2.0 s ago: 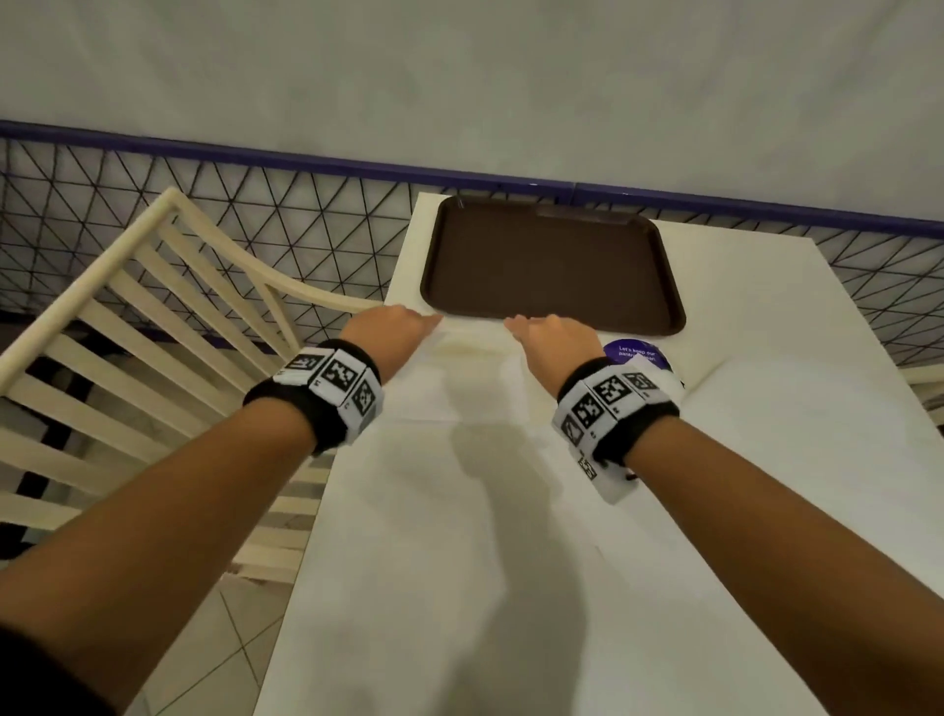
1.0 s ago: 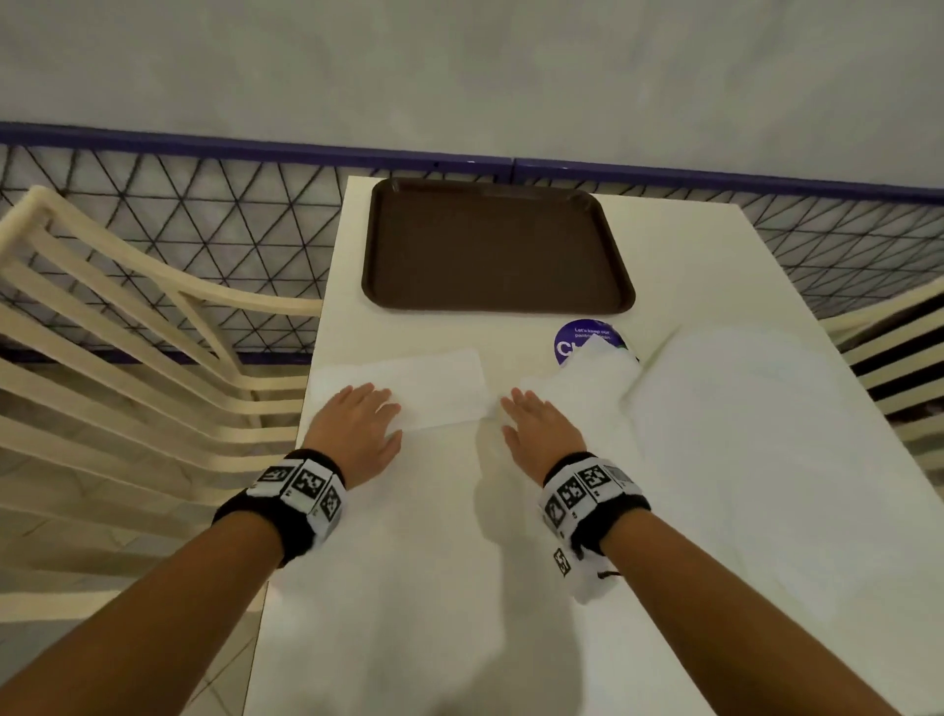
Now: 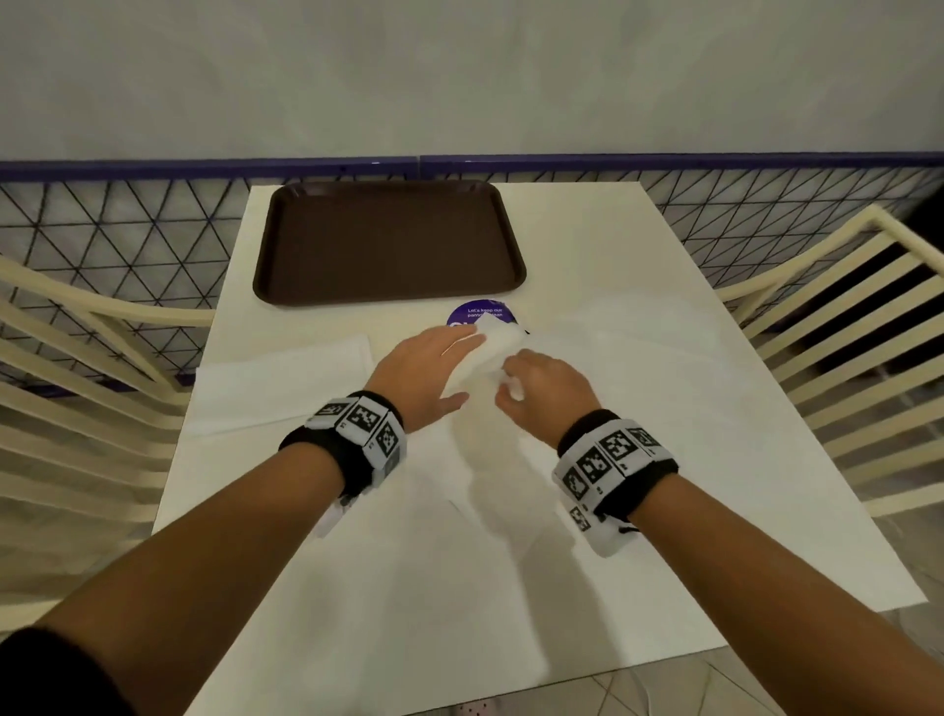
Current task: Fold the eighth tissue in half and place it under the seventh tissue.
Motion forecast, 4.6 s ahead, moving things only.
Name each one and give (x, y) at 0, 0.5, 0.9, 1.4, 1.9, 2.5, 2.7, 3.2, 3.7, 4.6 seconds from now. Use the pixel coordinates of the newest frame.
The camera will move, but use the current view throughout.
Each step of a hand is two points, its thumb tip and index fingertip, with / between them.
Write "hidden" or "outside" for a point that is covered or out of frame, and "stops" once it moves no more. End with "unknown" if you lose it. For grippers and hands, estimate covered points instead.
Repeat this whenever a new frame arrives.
white paper tissue: (509, 354) (448, 436) (384, 430) (357, 419) (376, 501) (368, 470) (368, 469) (364, 470) (375, 467) (382, 461)
left hand: (470, 389)/(480, 332) (369, 492)/(400, 463) (294, 432)/(323, 403) (257, 476)/(290, 434) (310, 544)/(311, 541) (295, 495)/(288, 518) (294, 491)/(281, 517) (296, 488)/(267, 469) (376, 491)/(375, 450) (393, 498)/(395, 454)
right hand: (501, 378)/(506, 372) (476, 484)/(457, 466) (436, 378)/(416, 370) (427, 428)/(410, 423) (448, 500)/(453, 507) (419, 452)/(438, 459) (426, 449)/(441, 463) (422, 447)/(440, 449) (426, 446)/(439, 455) (439, 500)/(436, 469)

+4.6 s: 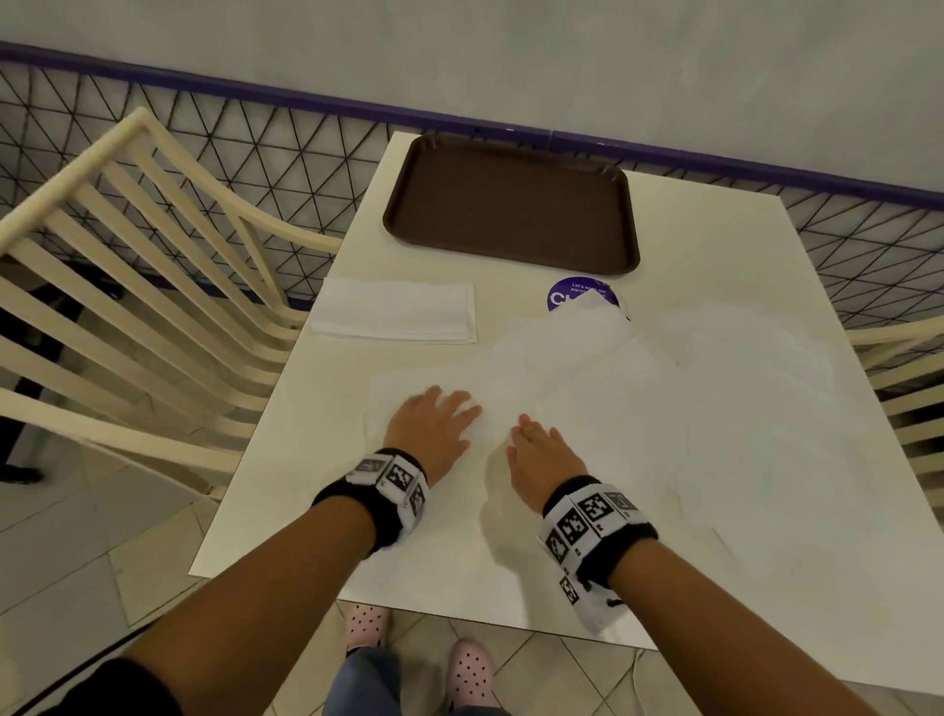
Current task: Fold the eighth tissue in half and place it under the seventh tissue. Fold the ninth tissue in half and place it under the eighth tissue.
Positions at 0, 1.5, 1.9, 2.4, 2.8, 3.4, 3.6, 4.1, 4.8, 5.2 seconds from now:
white paper tissue: (469, 396) (444, 342) (400, 227) (395, 309) stops
white paper tissue: hidden hidden hidden (582, 357) (582, 357) (582, 357) (582, 357) (584, 358) (458, 432) (443, 405)
left hand: (472, 431)/(481, 393) (399, 340)/(419, 326) (320, 241)/(359, 204) (331, 323)/(364, 300) (410, 333)/(394, 343) (540, 389)/(574, 373) (536, 392)/(569, 379) (489, 393)/(528, 376) (399, 449)/(391, 440) (383, 417)/(375, 418)
right hand: (513, 445)/(513, 419) (495, 335)/(478, 322) (462, 247)/(439, 215) (448, 335)/(428, 302) (517, 363)/(529, 333) (574, 450)/(603, 416) (591, 436)/(600, 420) (621, 424)/(608, 415) (527, 435)/(529, 441) (503, 395)/(504, 404)

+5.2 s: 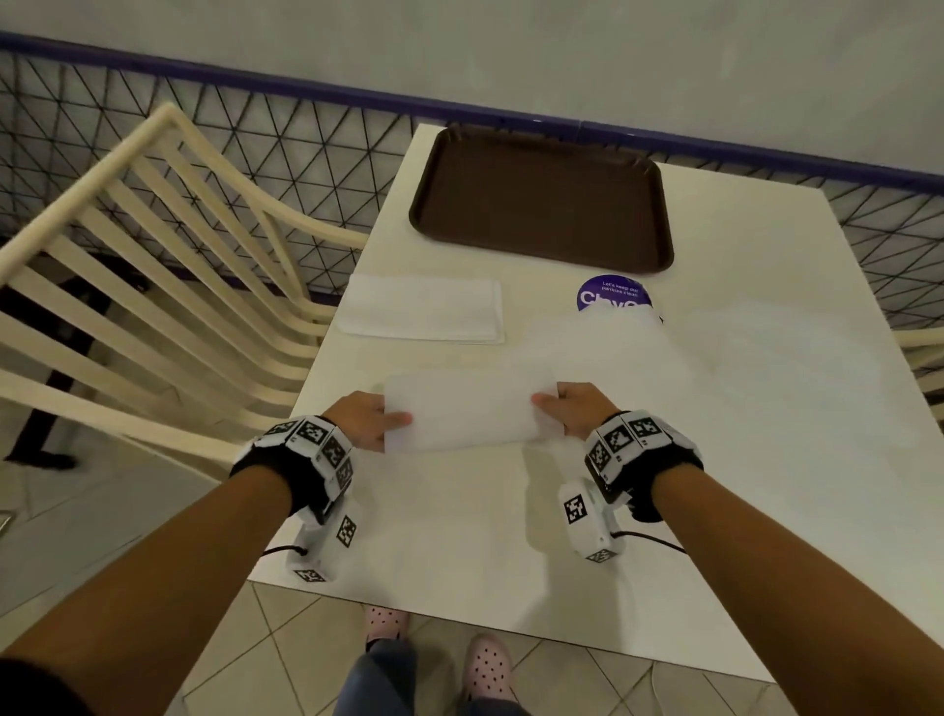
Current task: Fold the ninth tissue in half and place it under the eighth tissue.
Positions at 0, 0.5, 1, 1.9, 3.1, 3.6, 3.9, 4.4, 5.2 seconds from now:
white paper tissue: (470, 407) (465, 404) (466, 402) (473, 405) (473, 405) (473, 405) (473, 405) (478, 402) (444, 231)
left hand: (410, 419)/(401, 419) (407, 409)/(397, 420) (406, 403)/(381, 406) (482, 430)/(488, 392) (472, 426)/(475, 381) (496, 464)/(488, 422) (422, 462)/(410, 425) (437, 427)/(455, 392) (375, 222)/(413, 209)
right hand: (533, 399)/(533, 407) (527, 392)/(545, 409) (527, 395)/(555, 404) (525, 393)/(554, 404) (508, 461)/(505, 420) (538, 460)/(528, 416) (535, 451)/(529, 420) (502, 437)/(514, 413) (509, 234)/(485, 208)

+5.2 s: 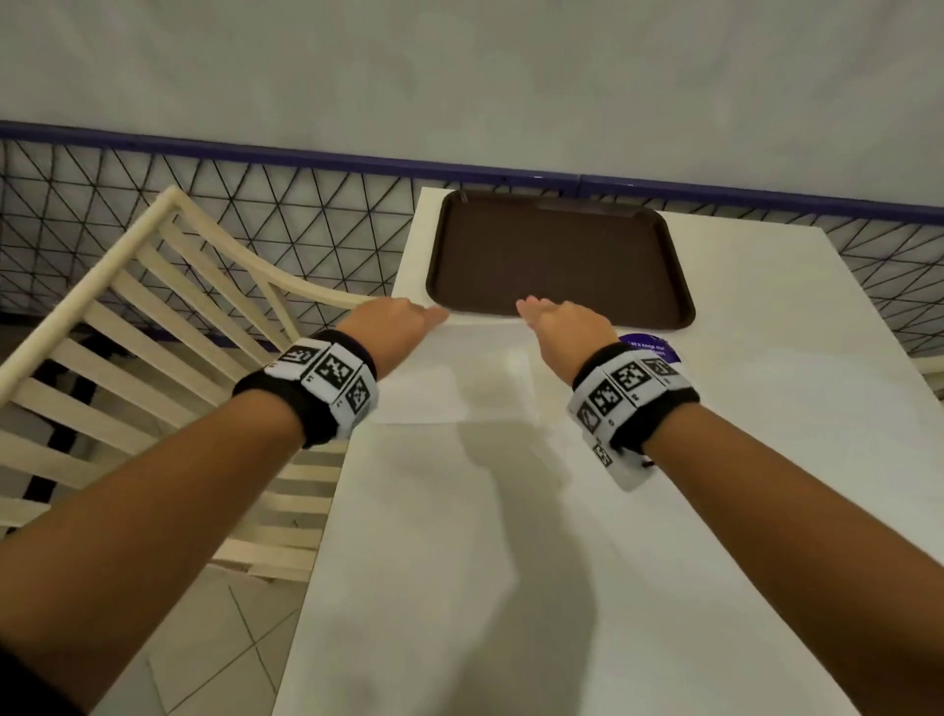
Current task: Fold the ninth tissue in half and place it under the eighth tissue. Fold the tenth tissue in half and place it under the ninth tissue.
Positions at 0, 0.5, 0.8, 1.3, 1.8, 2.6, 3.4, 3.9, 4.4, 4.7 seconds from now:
white paper tissue: (479, 319) (447, 376) (452, 387) stops
white paper tissue: hidden hidden hidden (739, 500) (739, 500) (761, 491) (578, 468) (516, 501) (512, 486) (513, 488)
left hand: (410, 318)/(445, 298) (390, 400)/(432, 374) (394, 416)/(430, 388) (493, 439)/(487, 440) (681, 482)/(688, 468) (731, 457)/(736, 437) (538, 541)/(538, 536) (463, 508)/(449, 518) (449, 476)/(431, 498) (447, 471)/(430, 495)
right hand: (549, 320)/(519, 291) (516, 401)/(484, 362) (513, 420)/(488, 381) (643, 457)/(645, 419) (829, 511)/(846, 487) (850, 458)/(843, 459) (628, 519)/(597, 506) (584, 492)/(591, 491) (573, 472)/(603, 482) (573, 471)/(605, 478)

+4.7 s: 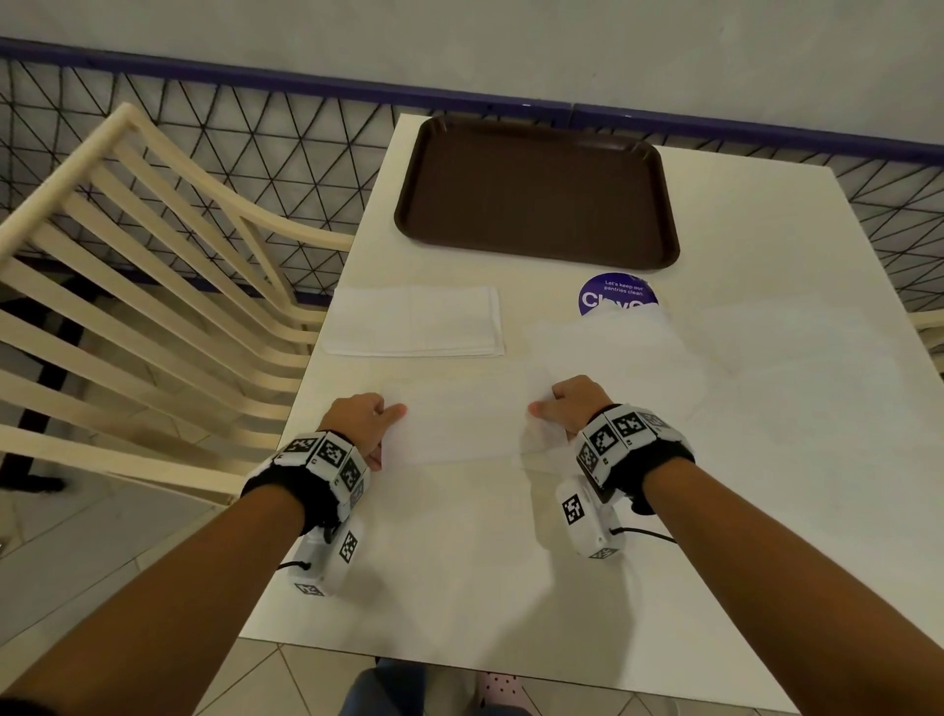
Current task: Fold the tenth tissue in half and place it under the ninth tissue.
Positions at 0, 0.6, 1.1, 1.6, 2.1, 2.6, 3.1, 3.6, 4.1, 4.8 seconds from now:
white paper tissue: (466, 421) (478, 416) (480, 423) (480, 423) (480, 423) (486, 420) (466, 362) (405, 245) (412, 321) (412, 321)
left hand: (402, 403)/(383, 426) (473, 425)/(467, 404) (479, 435)/(470, 403) (515, 455)/(506, 428) (424, 480)/(415, 445) (432, 446)/(453, 405) (397, 359)/(430, 338) (307, 280)/(362, 233) (339, 338)/(379, 304) (507, 444)/(516, 424)
right hand: (532, 408)/(561, 414) (530, 410)/(560, 411) (483, 474)/(480, 439) (554, 464)/(552, 445) (550, 457)/(554, 449) (519, 450)/(534, 431) (523, 349)/(516, 351) (489, 258)/(462, 226) (484, 342)/(461, 303) (587, 461)/(590, 441)

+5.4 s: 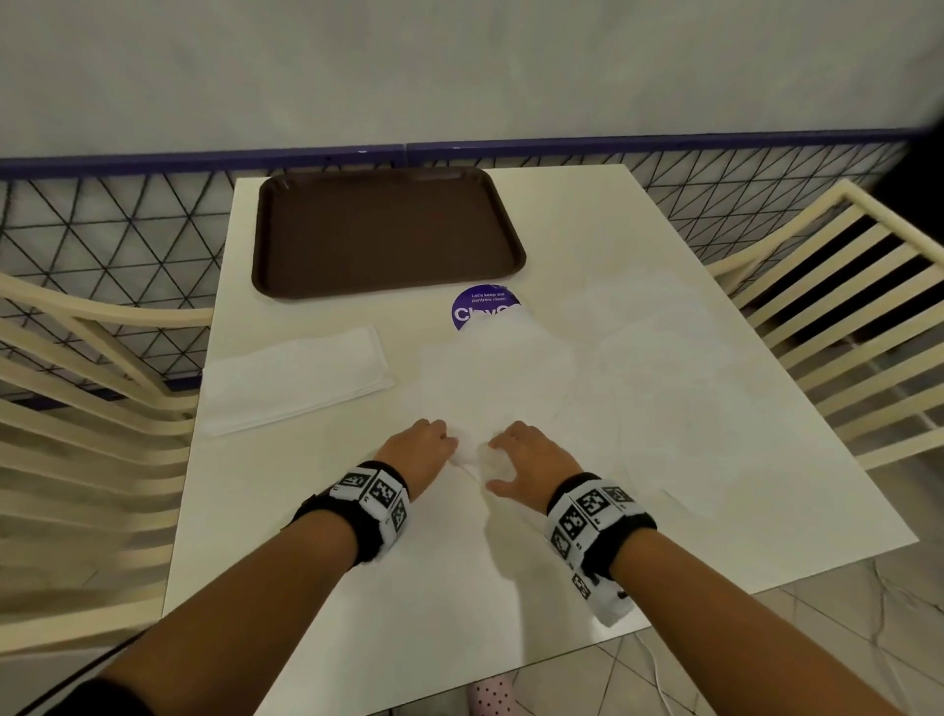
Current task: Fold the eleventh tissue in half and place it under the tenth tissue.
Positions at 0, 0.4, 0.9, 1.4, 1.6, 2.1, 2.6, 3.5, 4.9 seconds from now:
white paper tissue: (494, 406) (475, 404) (442, 459) (356, 508) (335, 496) (333, 479) stops
left hand: (422, 472)/(437, 458) (446, 446)/(453, 409) (404, 490)/(414, 463) (277, 547)/(268, 564) (257, 535)/(257, 535) (261, 501)/(237, 528) (262, 498)/(233, 484) (346, 495)/(299, 465) (288, 578)/(298, 520)
right hand: (487, 477)/(488, 438) (487, 450)/(473, 437) (490, 473)/(473, 466) (431, 496)/(430, 486) (400, 476)/(401, 462) (405, 455)/(417, 458) (403, 455)/(410, 453) (370, 533)/(366, 490) (375, 501)/(380, 490)

